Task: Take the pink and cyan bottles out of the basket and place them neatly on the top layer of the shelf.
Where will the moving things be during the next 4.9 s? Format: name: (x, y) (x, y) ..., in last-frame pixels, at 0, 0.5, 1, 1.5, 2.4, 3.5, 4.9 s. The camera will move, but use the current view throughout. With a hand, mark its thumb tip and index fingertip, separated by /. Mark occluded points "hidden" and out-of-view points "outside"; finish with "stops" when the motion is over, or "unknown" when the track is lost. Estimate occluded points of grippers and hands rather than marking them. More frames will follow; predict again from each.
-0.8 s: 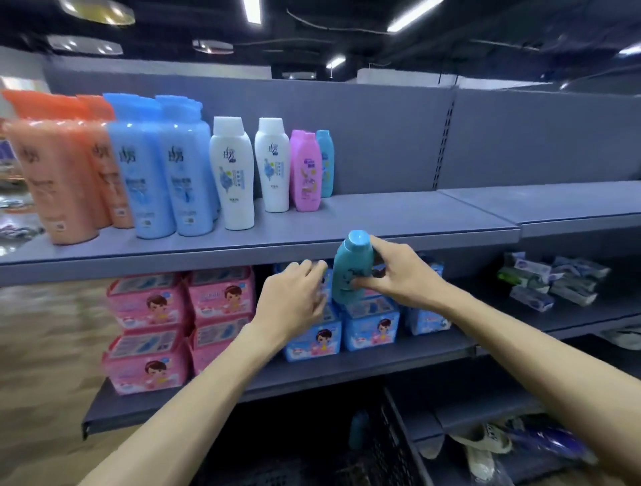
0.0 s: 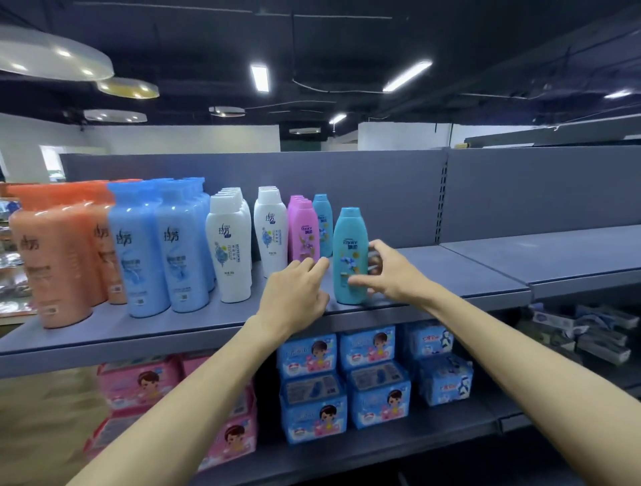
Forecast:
cyan shampoo bottle: (350, 257) (348, 246) (342, 236) (329, 229) stops
left hand: (316, 290)/(318, 273) (326, 271)/(323, 261) (328, 262)/(325, 257) (325, 264)/(322, 255) (322, 263)/(319, 257) (331, 358)/(337, 341) outside
right hand: (349, 280)/(357, 257) (350, 283)/(361, 261) (347, 267)/(354, 250) (332, 260)/(341, 244) (337, 251)/(344, 245) (366, 337)/(361, 307) outside

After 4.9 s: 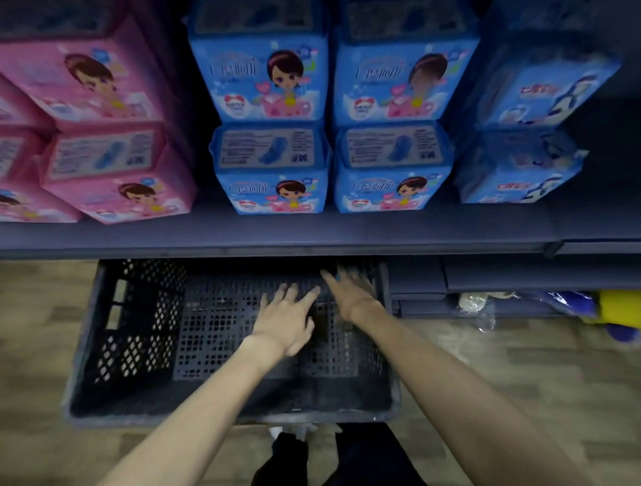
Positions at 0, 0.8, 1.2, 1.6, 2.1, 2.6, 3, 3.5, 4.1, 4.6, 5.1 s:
cyan shampoo bottle: hidden hidden (325, 282) (319, 301) (268, 369) hidden hidden hidden hidden hidden hidden
left hand: (310, 315)/(316, 282) (303, 322)/(304, 285) (297, 325)/(301, 286) (286, 331)/(294, 285) (270, 321)/(286, 265) (201, 250)/(226, 156) unknown
right hand: (341, 314)/(325, 269) (339, 281)/(335, 279) (342, 281)/(335, 280) (351, 294)/(331, 270) (310, 309)/(311, 266) (265, 213)/(242, 33) unknown

